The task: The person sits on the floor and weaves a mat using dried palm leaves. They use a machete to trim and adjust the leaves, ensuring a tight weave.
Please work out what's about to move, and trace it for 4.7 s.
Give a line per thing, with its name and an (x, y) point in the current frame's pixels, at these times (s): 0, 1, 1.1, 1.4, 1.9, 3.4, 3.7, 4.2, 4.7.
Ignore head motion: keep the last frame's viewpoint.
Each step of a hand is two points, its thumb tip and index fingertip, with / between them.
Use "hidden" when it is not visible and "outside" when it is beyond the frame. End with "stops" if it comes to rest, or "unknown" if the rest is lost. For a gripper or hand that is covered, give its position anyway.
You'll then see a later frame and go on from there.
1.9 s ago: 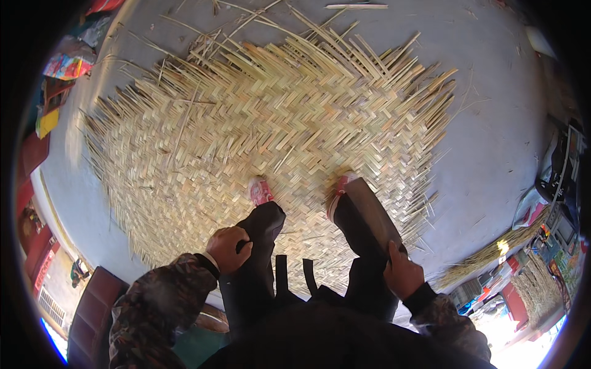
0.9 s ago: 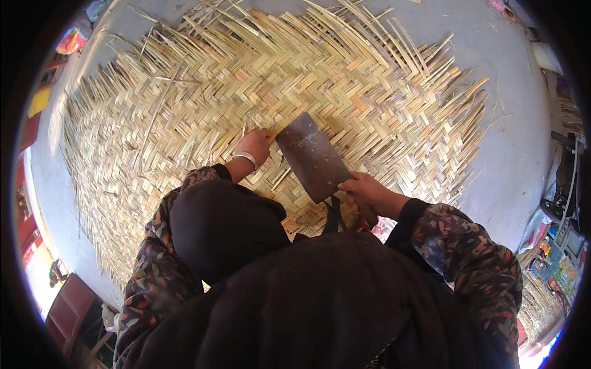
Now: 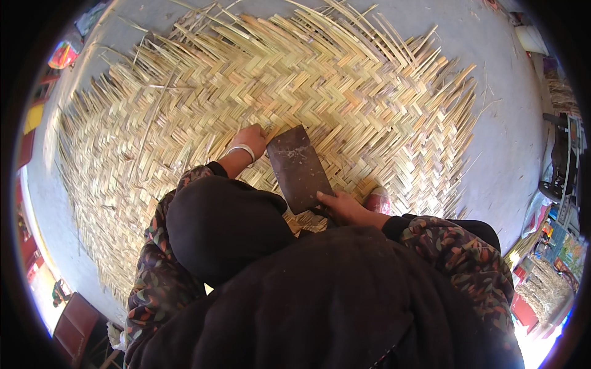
cleaver with a broad dark blade: (300, 173) (333, 143) (332, 144) (334, 142) (337, 142) (348, 155) (338, 131) stops
left hand: (262, 137)/(261, 137) (274, 134)/(267, 141) (274, 135)/(267, 141) (275, 137)/(267, 144) (274, 140)/(265, 147) (278, 136)/(269, 147) (279, 131)/(270, 139) (279, 132)/(275, 137) (277, 140)/(275, 145)
right hand: (315, 189)/(319, 202) (360, 148)/(375, 156) (361, 147)/(376, 155) (362, 143)/(376, 152) (366, 142)/(378, 150) (379, 176)/(388, 177) (352, 152)/(356, 150) (287, 141)/(280, 131) (283, 145)/(276, 137)

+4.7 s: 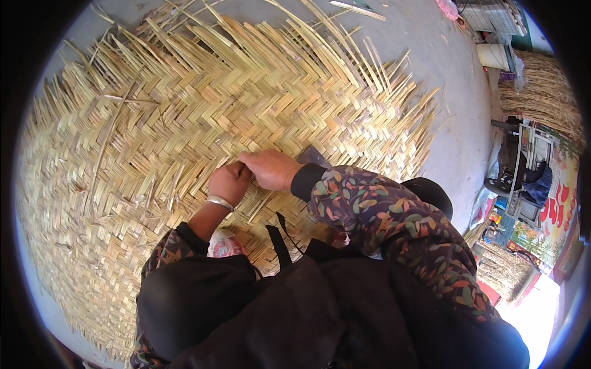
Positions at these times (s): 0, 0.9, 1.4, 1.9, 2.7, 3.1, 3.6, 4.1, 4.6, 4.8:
left hand: (252, 167)/(246, 171) (191, 201)/(198, 205) (228, 203)/(231, 197) (228, 205)/(231, 205) (213, 208)/(216, 206) (214, 218)/(212, 216) (219, 216)/(215, 215) stops
right hand: (259, 173)/(251, 164) (244, 191)/(252, 191) (240, 201)/(247, 195) (239, 197)/(242, 193) (249, 180)/(254, 179) (249, 182)/(252, 184) (245, 186)/(250, 185) (242, 187)/(248, 188) stops

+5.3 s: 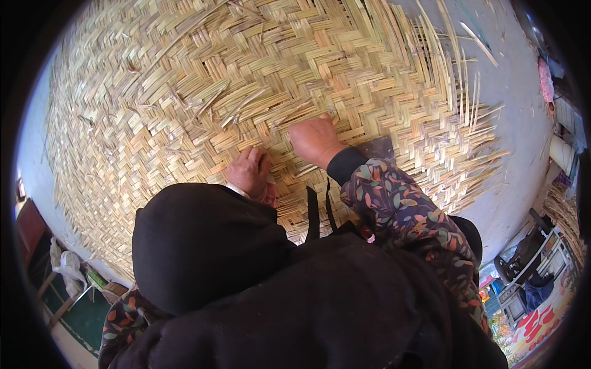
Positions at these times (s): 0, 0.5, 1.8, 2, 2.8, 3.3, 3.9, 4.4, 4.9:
cleaver with a broad dark blade: (379, 149) (379, 149) (379, 149) (379, 149) (379, 149) (383, 178) (442, 202) (435, 214) (432, 205)
long thin palm leaf strip: (170, 46) (170, 46) (170, 46) (170, 46) (170, 46) (170, 46) (170, 46) (200, 14) hidden
left hand: (267, 157)/(264, 153) (267, 158)/(263, 153) (284, 150)/(280, 144) (295, 134)/(286, 126) (290, 131)/(279, 125) (279, 136)/(278, 125) (234, 46)/(210, 19) (232, 17)/(228, 4) (212, 195)/(210, 179)
right hand: (299, 140)/(301, 143) (307, 137)/(310, 140) (313, 128)/(317, 116) (315, 126)/(314, 115) (408, 220)/(413, 209) (390, 215)/(395, 197) (457, 220)/(456, 206) (430, 229)/(431, 211) (441, 214)/(432, 192)

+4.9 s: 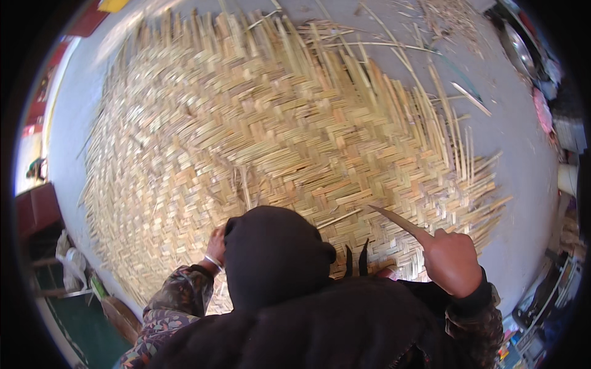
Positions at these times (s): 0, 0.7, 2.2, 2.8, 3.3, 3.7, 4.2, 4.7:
cleaver with a broad dark blade: (403, 222) (384, 225) (378, 206) (360, 193) (361, 193) (367, 199) (340, 197) (254, 146)
left hand: (239, 237)/(240, 224) (236, 150)/(233, 136) (246, 137)/(232, 139) (242, 138)/(227, 145) (237, 139)/(224, 148) (236, 140)/(223, 149) (243, 153)/(240, 145) (250, 136)/(242, 147)
right hand: (433, 250)/(422, 232) (433, 251)/(429, 235) (430, 241)/(430, 228) (426, 223)/(426, 216) (427, 222)/(423, 207) (436, 231)/(433, 222) (413, 240)/(414, 229) (286, 179)/(291, 175)

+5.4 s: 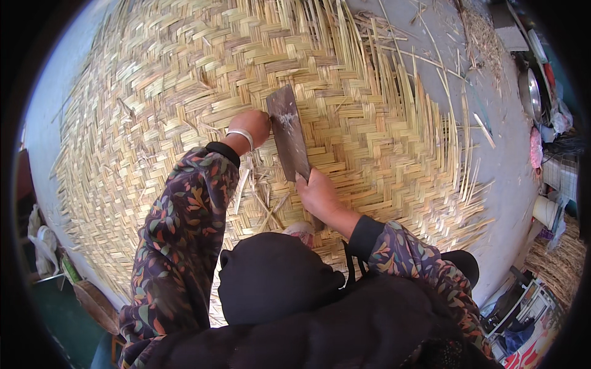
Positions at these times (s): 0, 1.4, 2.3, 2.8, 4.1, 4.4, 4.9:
cleaver with a broad dark blade: (290, 137) (351, 180) (352, 180) (352, 180) hidden (353, 178) (353, 178)
left hand: (263, 126)/(259, 128) (268, 123)/(258, 126) (261, 131)/(254, 125) (261, 129)/(253, 127) (263, 126)/(254, 125) (270, 127)/(261, 121) (271, 115)/(260, 117)
right hand: (296, 175)/(303, 179) (362, 218)/(365, 211) stops

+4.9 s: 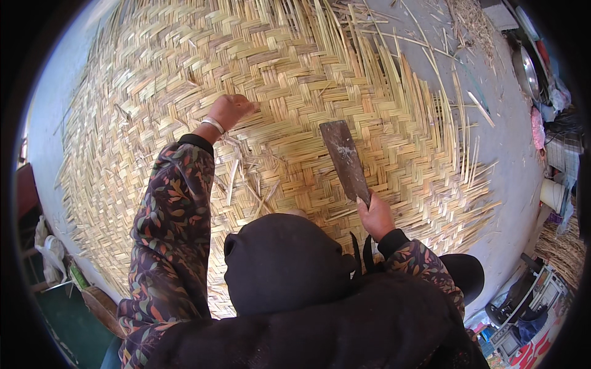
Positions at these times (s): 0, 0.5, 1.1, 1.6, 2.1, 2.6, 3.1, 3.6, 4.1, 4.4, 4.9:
left hand: (257, 107)/(248, 111) (252, 110)/(242, 114) (246, 115)/(244, 112) (251, 109)/(244, 112) (249, 109)/(242, 111) (250, 110)/(244, 114) (250, 111)/(243, 113) (253, 111)/(244, 118) (256, 110)/(249, 112) (253, 108)/(232, 89) (272, 126)/(254, 101)
right hand: (359, 200)/(362, 193) (359, 200)/(362, 192) (357, 198)/(359, 193) (357, 197)/(360, 192) (357, 197)/(360, 190) (356, 196)/(359, 191) (362, 189)/(370, 183) (359, 188)/(366, 180) stops

